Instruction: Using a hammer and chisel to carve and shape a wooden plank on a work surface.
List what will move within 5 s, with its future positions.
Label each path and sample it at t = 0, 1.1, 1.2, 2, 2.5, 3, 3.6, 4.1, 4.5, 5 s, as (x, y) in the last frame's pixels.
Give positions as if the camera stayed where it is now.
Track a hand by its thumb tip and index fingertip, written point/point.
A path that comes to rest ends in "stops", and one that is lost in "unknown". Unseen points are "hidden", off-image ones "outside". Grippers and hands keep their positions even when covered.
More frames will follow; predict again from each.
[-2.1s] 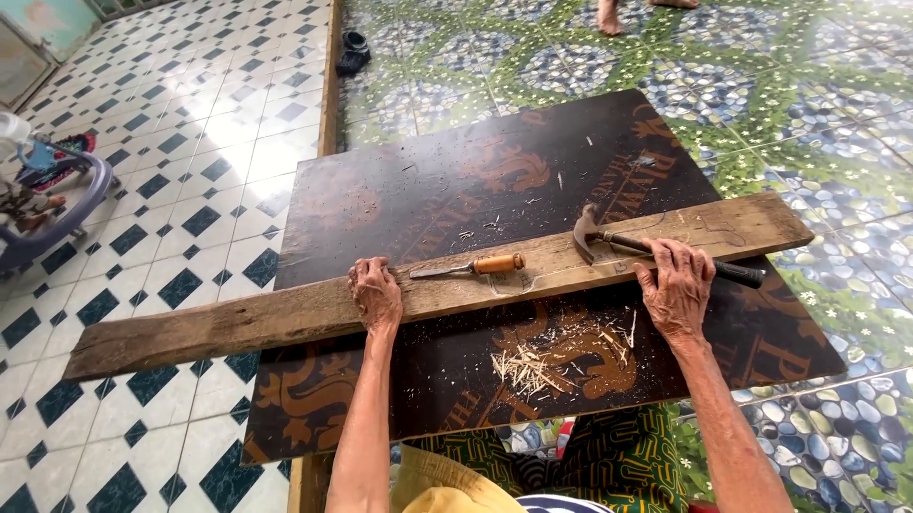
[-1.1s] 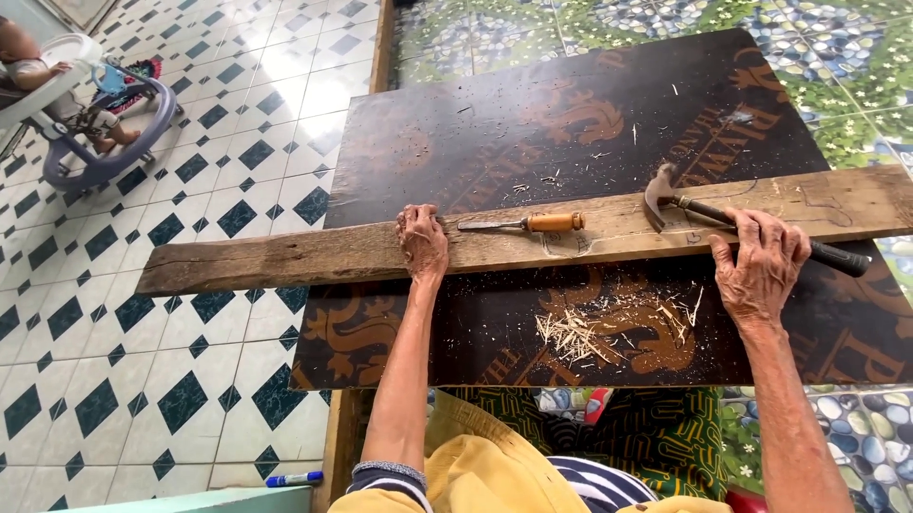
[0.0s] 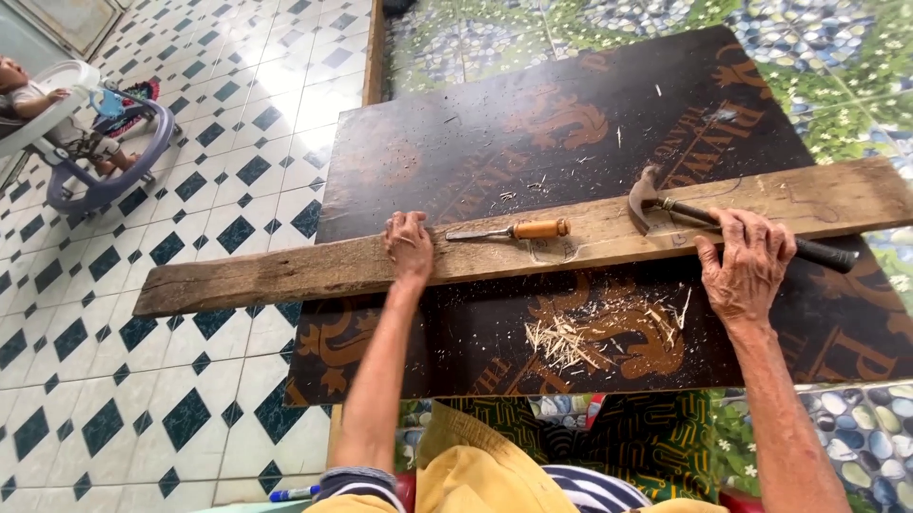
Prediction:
chisel with orange wooden handle: (514, 231) (514, 231) (514, 231) (514, 231) (535, 233) (536, 226) stops
left hand: (408, 226)/(416, 216) (339, 121)/(325, 70) (338, 123)/(325, 72) (465, 175)/(475, 165) (573, 242)/(580, 220) (576, 227)/(575, 211) (566, 227)/(579, 203) stops
right hand: (697, 235)/(717, 211) (700, 234)/(715, 211) (701, 235)/(717, 212) (705, 233)/(719, 214) (709, 228)/(723, 211) (719, 228)/(726, 215) stops

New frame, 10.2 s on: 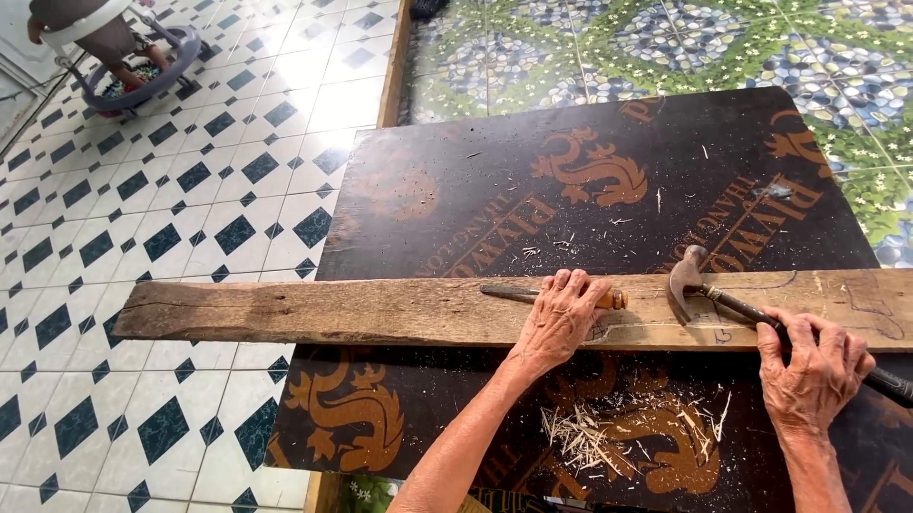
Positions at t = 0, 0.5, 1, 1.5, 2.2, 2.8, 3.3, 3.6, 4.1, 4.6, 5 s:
claw hammer with black grip: (782, 322) (780, 323) (775, 320) (760, 314) (779, 320) stops
left hand: (590, 309)/(605, 285) (591, 309)/(604, 285) (594, 308)/(600, 287) (594, 306)/(597, 284) (608, 311)/(600, 290) stops

